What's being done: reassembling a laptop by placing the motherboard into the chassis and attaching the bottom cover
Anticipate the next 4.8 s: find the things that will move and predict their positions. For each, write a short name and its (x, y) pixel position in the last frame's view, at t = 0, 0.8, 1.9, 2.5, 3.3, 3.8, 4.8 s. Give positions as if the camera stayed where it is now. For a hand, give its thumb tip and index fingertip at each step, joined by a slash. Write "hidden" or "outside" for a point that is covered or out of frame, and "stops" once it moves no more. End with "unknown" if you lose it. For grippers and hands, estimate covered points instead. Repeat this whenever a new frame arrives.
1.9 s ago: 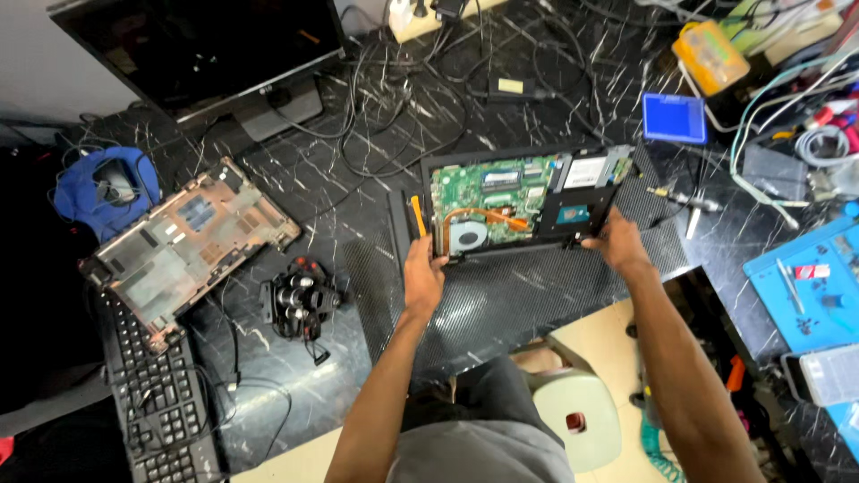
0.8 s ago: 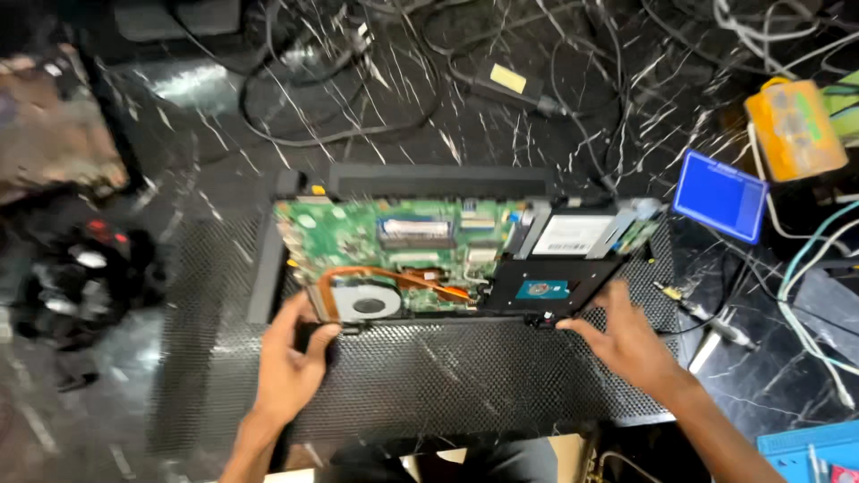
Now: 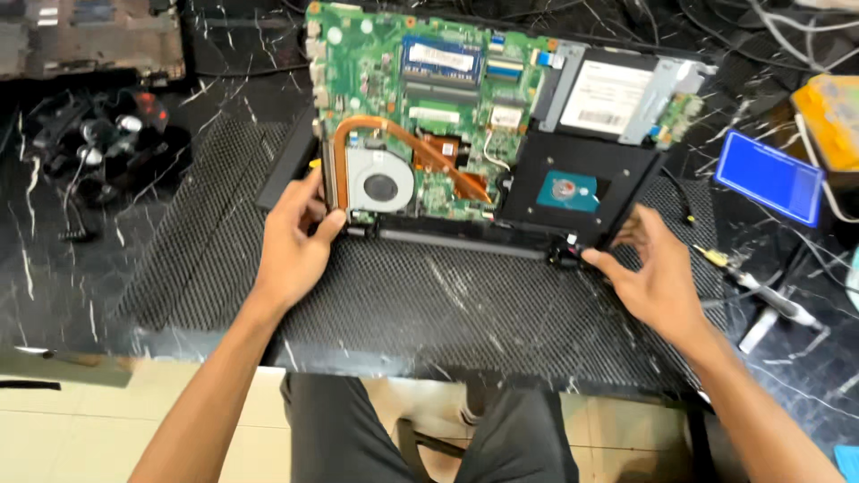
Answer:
laptop chassis with exposed green motherboard: (490, 134) (491, 133) (494, 138) (492, 140) (488, 144) (488, 148) (480, 163)
left hand: (338, 210)/(325, 169) (341, 209)/(321, 167) (345, 213)/(328, 178) (344, 211)/(329, 190) (347, 208)/(332, 195) (346, 210)/(334, 194) (348, 216)/(332, 170)
right hand: (586, 254)/(606, 209) (583, 259)/(620, 205) (580, 257)/(624, 203) (583, 255)/(615, 207) (586, 253)/(604, 208) (583, 256)/(615, 199) (579, 254)/(593, 236)

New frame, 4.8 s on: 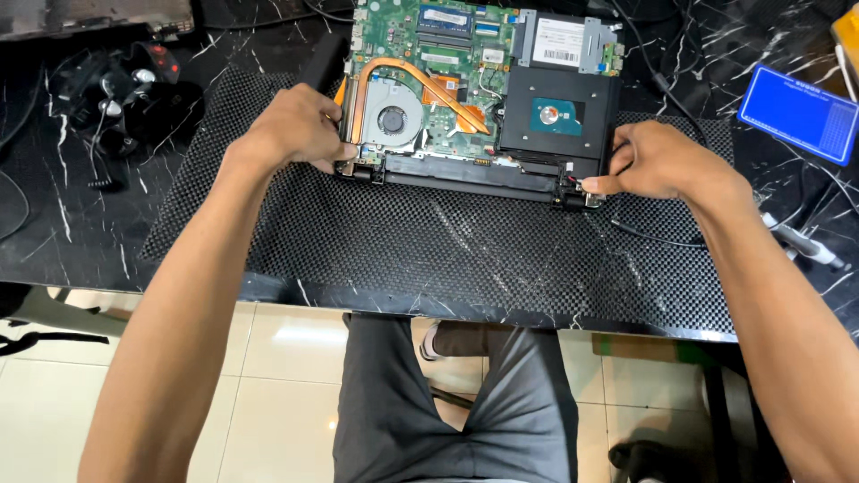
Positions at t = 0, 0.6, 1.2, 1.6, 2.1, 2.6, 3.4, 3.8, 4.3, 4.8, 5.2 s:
laptop chassis with exposed green motherboard: (483, 97) (483, 99) (481, 109) (483, 113) (476, 116) (477, 117) (476, 118) (479, 118) (476, 116) (476, 121) (477, 125)
left hand: (352, 155)/(336, 112) (347, 148)/(342, 147) (351, 154)/(332, 152) (355, 151)/(315, 161) (348, 162)/(326, 139) (349, 163)/(320, 123) (348, 164)/(330, 145) (350, 160)/(340, 139) (346, 159)/(342, 128) (320, 131)/(318, 132) (336, 149)/(342, 130)
right hand: (586, 190)/(601, 173) (587, 192)/(607, 173) (588, 194)/(612, 175) (587, 196)/(622, 187) (586, 196)/(621, 184) (586, 199)/(618, 183) (589, 196)/(621, 185) (594, 191)/(613, 187) (592, 196)/(610, 183) (589, 124)/(607, 198) (602, 118)/(615, 197)

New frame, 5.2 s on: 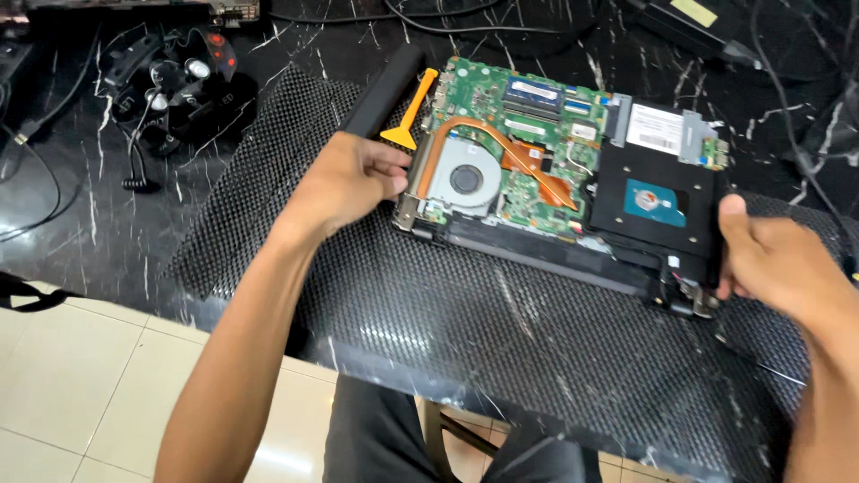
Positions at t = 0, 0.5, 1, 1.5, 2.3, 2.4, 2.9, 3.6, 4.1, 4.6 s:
laptop chassis with exposed green motherboard: (568, 181) (597, 198) (587, 196) (577, 195) (546, 186) (544, 184) (541, 185) (561, 147) stops
long black laptop battery: (378, 101) (378, 101) (378, 101) (378, 101) (378, 101) (378, 101) (378, 101) (378, 101) (380, 104) (338, 106)
left hand: (401, 187)/(410, 163) (399, 175)/(414, 142) (371, 169)/(404, 137) (420, 208)/(421, 115) (457, 113)/(429, 79) (452, 104)/(448, 87) (438, 93)/(426, 83) (347, 68)/(350, 49) (365, 144)/(347, 102) (355, 148)/(312, 87)
right hand: (727, 199)/(722, 297) (742, 209)/(740, 287) (734, 244)/(739, 267) (694, 294)/(727, 268) (724, 158)/(727, 160) (727, 157)/(726, 160) (747, 132)/(731, 111) (763, 179)/(774, 140) (704, 243)/(718, 197) (678, 260)/(688, 217)

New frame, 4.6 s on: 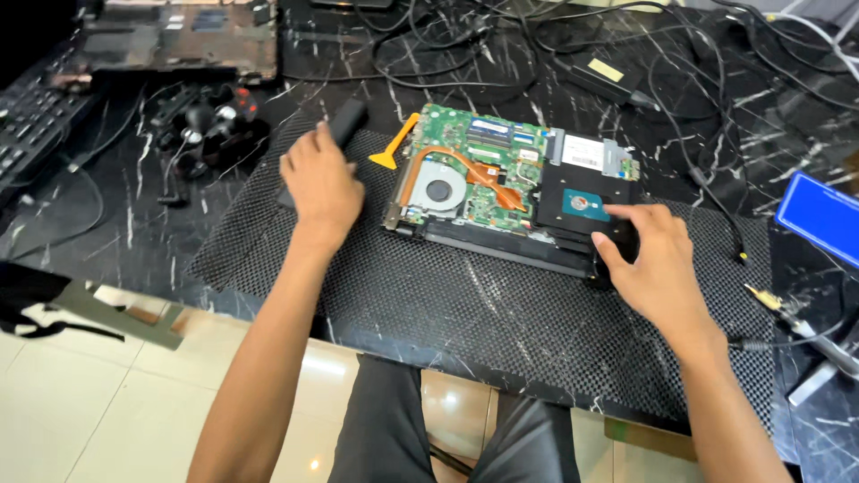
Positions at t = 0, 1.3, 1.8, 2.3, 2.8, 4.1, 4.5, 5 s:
black laptop bottom cover with copper lining: (174, 34) (197, 36) (178, 38) (297, 30) outside (531, 166) (523, 163) (562, 131)
long black laptop battery: (336, 137) (318, 165) stops
left hand: (348, 173)/(315, 125) (115, 90)/(99, 38) (107, 55)/(107, 50) (137, 51)/(148, 71) (543, 153)/(508, 38) (420, 158)/(396, 137) (433, 164)/(404, 129) (439, 105)/(426, 88)
right hand: (600, 243)/(605, 211) (241, 58)/(262, 44) (243, 27)/outside outside (700, 104)/(677, 101) (664, 182)/(683, 178) (648, 185)/(668, 168) (694, 150)/(688, 143)

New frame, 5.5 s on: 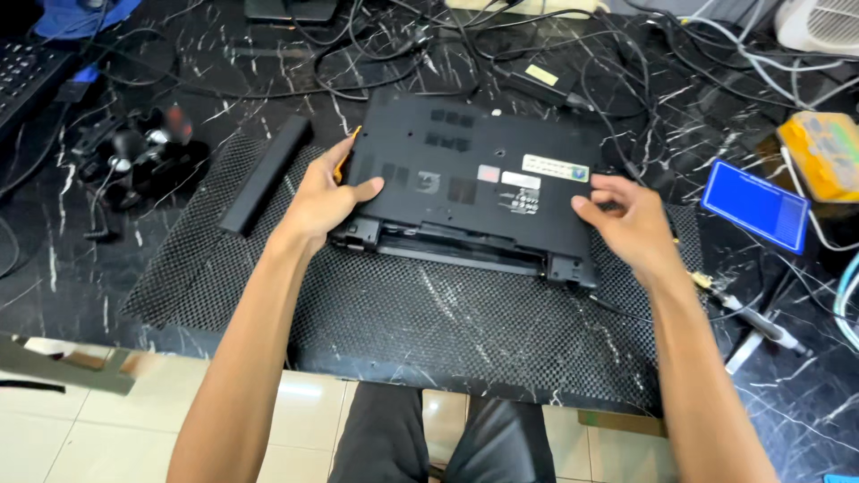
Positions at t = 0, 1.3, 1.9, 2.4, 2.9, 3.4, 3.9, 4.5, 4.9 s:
left hand: (393, 186)/(356, 138) (365, 197)/(346, 181) (366, 192)/(345, 181) (380, 192)/(345, 183) (393, 191)/(355, 179) (384, 188)/(351, 177) (387, 189)/(353, 180) (379, 186)/(349, 174) (380, 191)/(352, 180)
right hand: (572, 203)/(594, 178) (555, 229)/(581, 204) (554, 230)/(580, 203) (559, 226)/(579, 217) stops

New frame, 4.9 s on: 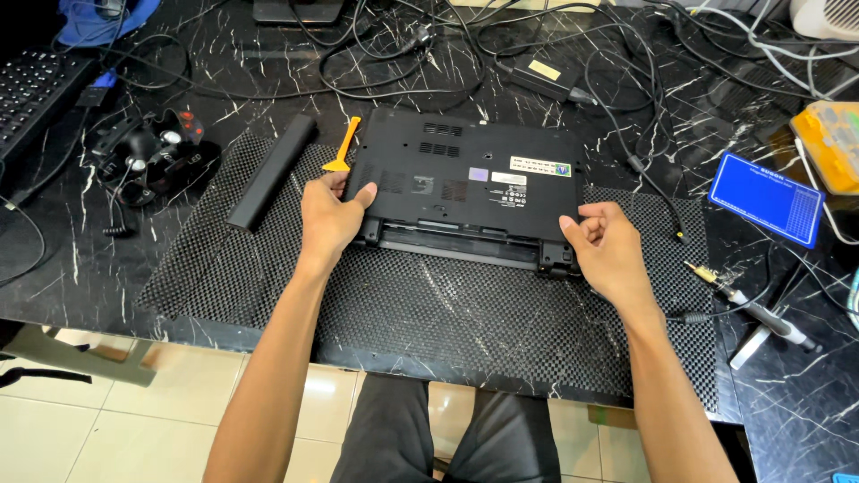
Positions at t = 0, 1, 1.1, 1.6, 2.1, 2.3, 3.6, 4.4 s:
right hand: (564, 221)/(581, 215) (564, 221)/(580, 215) (565, 221)/(580, 216) (565, 220)/(582, 217) (564, 222)/(581, 217) (564, 224)/(580, 218) (573, 206)/(587, 198) (566, 231)/(582, 217)

